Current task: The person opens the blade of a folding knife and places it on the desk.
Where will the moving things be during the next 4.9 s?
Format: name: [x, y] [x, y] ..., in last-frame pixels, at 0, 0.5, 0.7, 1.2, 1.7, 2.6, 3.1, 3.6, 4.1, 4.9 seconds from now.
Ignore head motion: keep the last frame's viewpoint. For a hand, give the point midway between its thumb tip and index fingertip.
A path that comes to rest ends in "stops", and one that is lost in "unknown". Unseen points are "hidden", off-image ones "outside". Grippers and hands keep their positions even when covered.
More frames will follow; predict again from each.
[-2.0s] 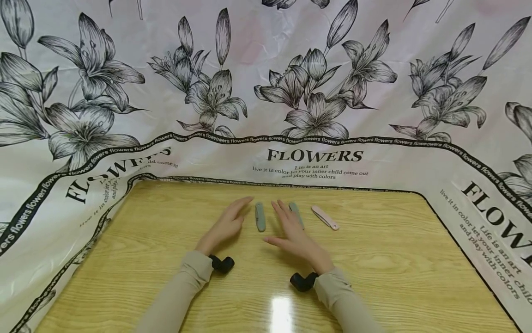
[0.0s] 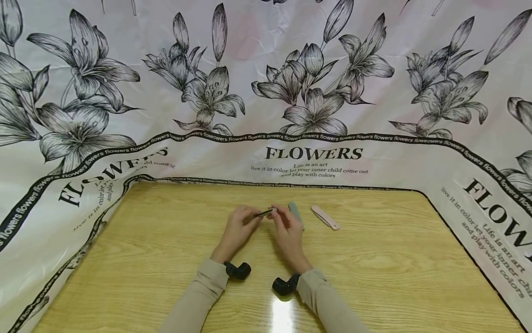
green folding knife: [263, 214] [269, 219] [274, 221] [274, 239] [272, 242] [267, 247] [267, 252] stops
left hand: [266, 215] [274, 224] [277, 232] [275, 237] [277, 240] [272, 247] [272, 242] stops
right hand: [276, 209] [278, 213] [279, 216] [283, 226] [277, 227] [274, 237] [274, 242] stops

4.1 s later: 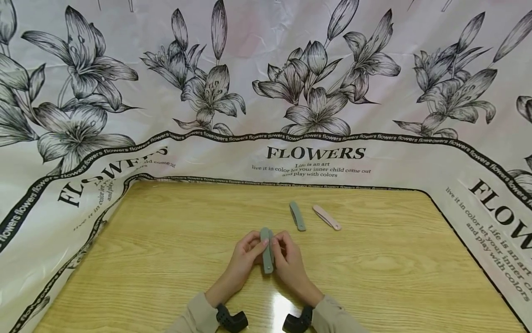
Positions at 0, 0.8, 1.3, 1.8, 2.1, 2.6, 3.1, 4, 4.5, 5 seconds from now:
green folding knife: [267, 251] [267, 252] [266, 252] [266, 253] [265, 256] [267, 256] [263, 254] [268, 260] [266, 251] [280, 253]
left hand: [273, 238] [273, 239] [273, 240] [273, 240] [269, 238] [270, 239] [262, 233] [263, 232] [256, 229] [267, 238]
right hand: [276, 241] [278, 243] [278, 244] [278, 245] [285, 246] [289, 243] [293, 244] [297, 244] [301, 244] [312, 238]

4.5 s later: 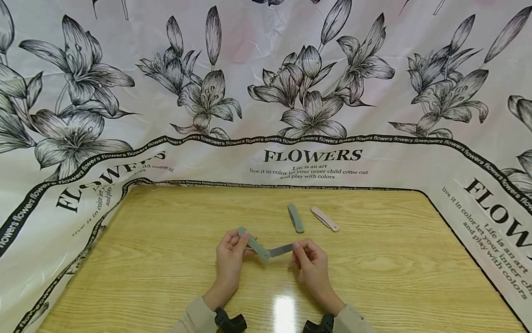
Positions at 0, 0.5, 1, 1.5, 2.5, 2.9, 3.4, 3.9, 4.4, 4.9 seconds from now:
green folding knife: [263, 253] [277, 255] [271, 243] [275, 246] [272, 245] [276, 246] [279, 247] [279, 246] [278, 249] [277, 252]
left hand: [253, 231] [264, 240] [254, 232] [259, 240] [254, 242] [260, 239] [263, 241] [265, 241] [265, 243] [263, 248]
right hand: [298, 246] [309, 240] [306, 241] [312, 241] [308, 246] [312, 246] [315, 244] [313, 245] [313, 247] [313, 251]

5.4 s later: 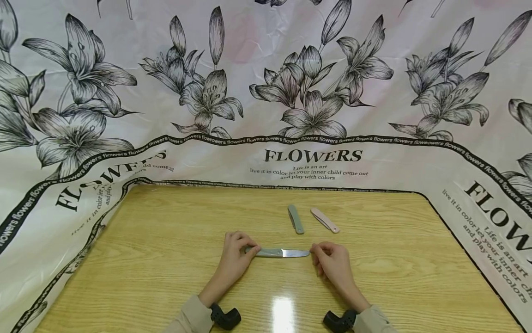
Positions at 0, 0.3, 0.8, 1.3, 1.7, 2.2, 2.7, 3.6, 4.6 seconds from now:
left hand: [265, 247] [265, 247] [268, 250] [268, 248] [270, 242] [268, 231] [278, 219] [299, 207] [289, 198]
right hand: [315, 247] [315, 245] [311, 246] [311, 244] [317, 233] [305, 222] [298, 222] stops

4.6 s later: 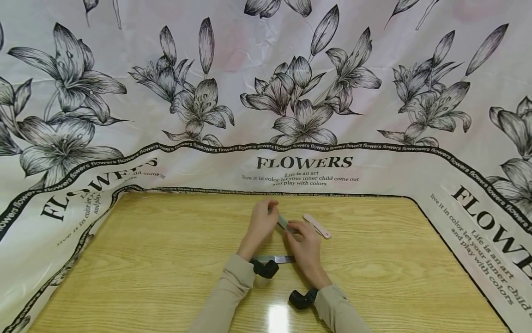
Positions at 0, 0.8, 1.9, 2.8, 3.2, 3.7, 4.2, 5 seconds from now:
green folding knife: [285, 225] [281, 234] [272, 273] [272, 273] [272, 274] [274, 275] [279, 278] [279, 279]
left hand: [281, 204] [275, 215] [269, 263] [270, 265] [272, 265] [272, 266] [270, 266] [264, 262]
right hand: [291, 228] [292, 240] [284, 269] [283, 266] [279, 268] [284, 265] [291, 261] [296, 258]

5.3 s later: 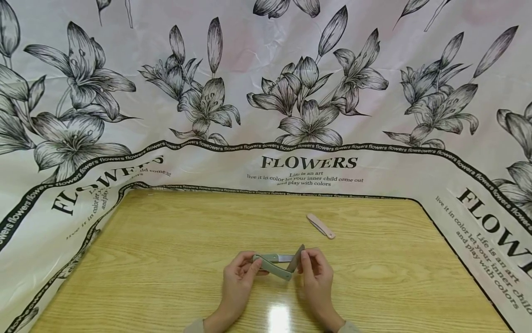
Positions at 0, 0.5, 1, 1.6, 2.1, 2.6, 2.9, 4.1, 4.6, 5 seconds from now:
green folding knife: [283, 274] [285, 276] [279, 269] [270, 252] [269, 245] [273, 232] [273, 225] [273, 232] stops
left hand: [266, 257] [267, 258] [260, 252] [245, 240] [245, 236] [251, 226] [254, 219] [257, 225] stops
right hand: [305, 253] [307, 252] [309, 252] [302, 254] [299, 252] [304, 235] [302, 228] stops

